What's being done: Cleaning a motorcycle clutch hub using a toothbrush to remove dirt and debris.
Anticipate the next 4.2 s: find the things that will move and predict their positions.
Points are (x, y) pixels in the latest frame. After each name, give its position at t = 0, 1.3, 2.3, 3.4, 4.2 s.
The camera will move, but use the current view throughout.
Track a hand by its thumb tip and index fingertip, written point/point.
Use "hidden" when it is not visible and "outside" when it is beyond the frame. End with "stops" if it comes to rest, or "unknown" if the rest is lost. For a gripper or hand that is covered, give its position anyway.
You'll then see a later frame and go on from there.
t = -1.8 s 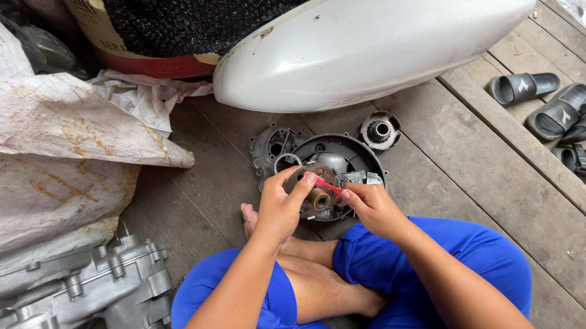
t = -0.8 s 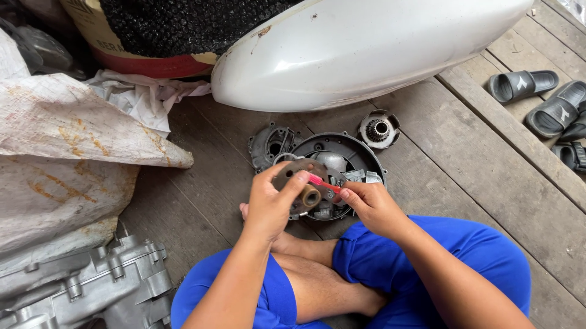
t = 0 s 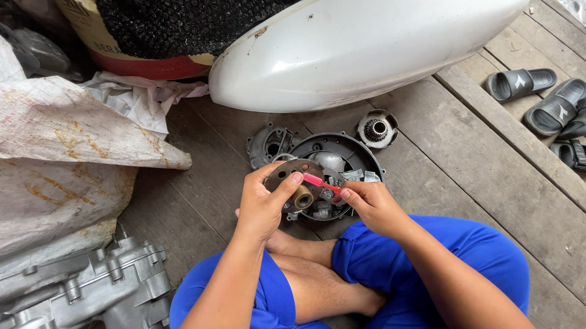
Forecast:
perforated metal clutch hub: (297, 187) (307, 193) (307, 193) (315, 194) (306, 192)
left hand: (304, 175)/(302, 171) (316, 181)/(314, 182) (317, 183)/(315, 184) (321, 190)/(319, 185) (314, 183)/(313, 181)
right hand: (341, 188)/(337, 203) (343, 185)/(342, 203) (345, 187)/(340, 202) (338, 188)/(346, 212) (341, 188)/(337, 204)

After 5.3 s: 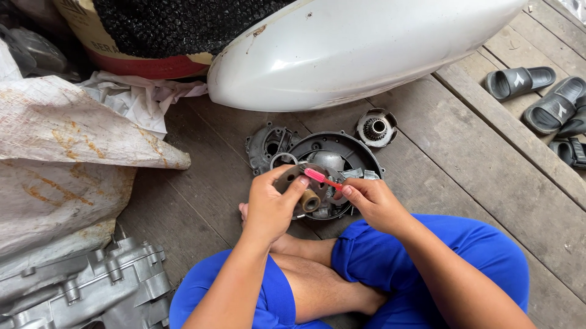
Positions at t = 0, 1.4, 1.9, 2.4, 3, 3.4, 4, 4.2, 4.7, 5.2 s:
perforated metal clutch hub: (302, 190) (307, 191) (301, 190) (306, 190) (313, 193) (312, 192) (315, 192) (307, 190) (310, 191) (299, 187)
left hand: (311, 179)/(313, 179) (312, 180)/(313, 180) (305, 177)/(308, 177) (310, 180)/(313, 180) (320, 183)/(322, 186) (317, 182)/(318, 186) (322, 180)/(322, 184) (312, 180)/(315, 184) (316, 179)/(318, 182) (300, 169)/(305, 172)

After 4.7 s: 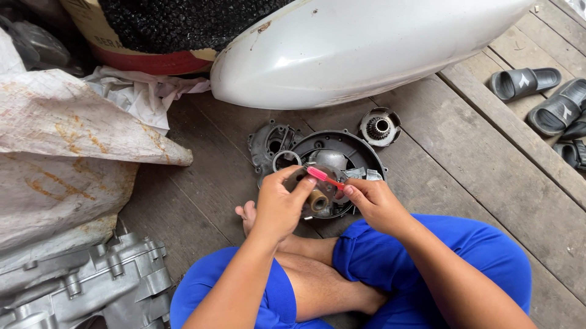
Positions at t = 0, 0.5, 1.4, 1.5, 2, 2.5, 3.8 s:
perforated metal clutch hub: (312, 191) (301, 188) (301, 186) (301, 186) (305, 187) (304, 187) (310, 189)
left hand: (318, 179)/(320, 182) (302, 170)/(307, 173) (307, 170)/(312, 171) (305, 169)/(311, 170) (306, 169)/(314, 174) (306, 169)/(313, 173) (318, 174)/(319, 175)

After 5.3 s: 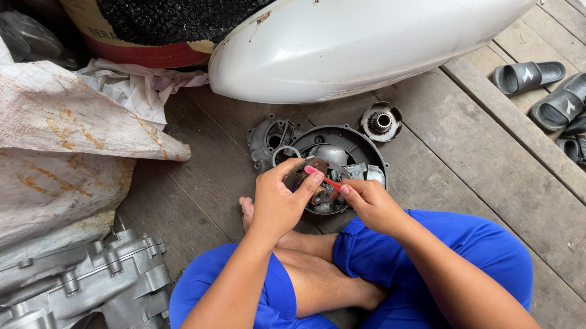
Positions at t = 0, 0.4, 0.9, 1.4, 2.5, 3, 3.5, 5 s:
perforated metal clutch hub: (309, 184) (310, 185) (303, 182) (297, 179) (303, 184) (304, 183) (308, 186) (312, 186)
left hand: (320, 174)/(317, 168) (320, 173)/(316, 168) (316, 172)/(315, 166) (306, 167)/(306, 164) (303, 165)/(312, 169) (306, 164)/(313, 168) (314, 170)/(318, 173) (317, 173)/(320, 174)

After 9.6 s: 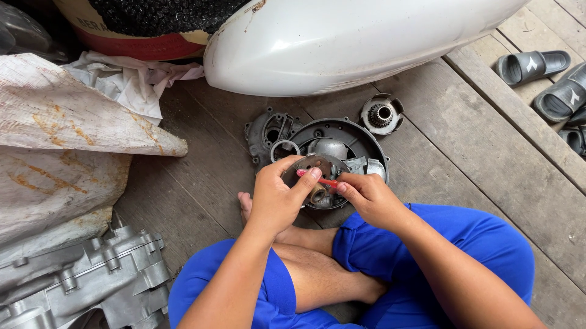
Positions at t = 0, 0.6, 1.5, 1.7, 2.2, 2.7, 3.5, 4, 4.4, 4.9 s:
perforated metal clutch hub: (311, 182) (313, 183) (316, 184) (303, 179) (316, 184) (298, 178) (297, 170) (323, 183) (331, 187) (313, 161)
red and pink toothbrush: (331, 183) (333, 183) (334, 182) (336, 180) (333, 180) (336, 173) (344, 168) (359, 178) (361, 190) (362, 186)
left hand: (321, 172)/(319, 169) (320, 173)/(320, 170) (323, 176)/(321, 171) (310, 168)/(312, 163) (323, 176)/(322, 170) (297, 162)/(302, 159) (298, 152)/(295, 144) (329, 176)/(329, 162) (314, 172)/(318, 157) (285, 161)/(295, 140)
right hand: (337, 180)/(339, 197) (340, 181)/(341, 196) (339, 180)/(344, 197) (340, 178)/(344, 195) (340, 177)/(343, 196) (343, 171)/(342, 188) (353, 171)/(349, 185) (370, 182)/(372, 208) (369, 197)/(363, 200) (370, 192)/(364, 198)

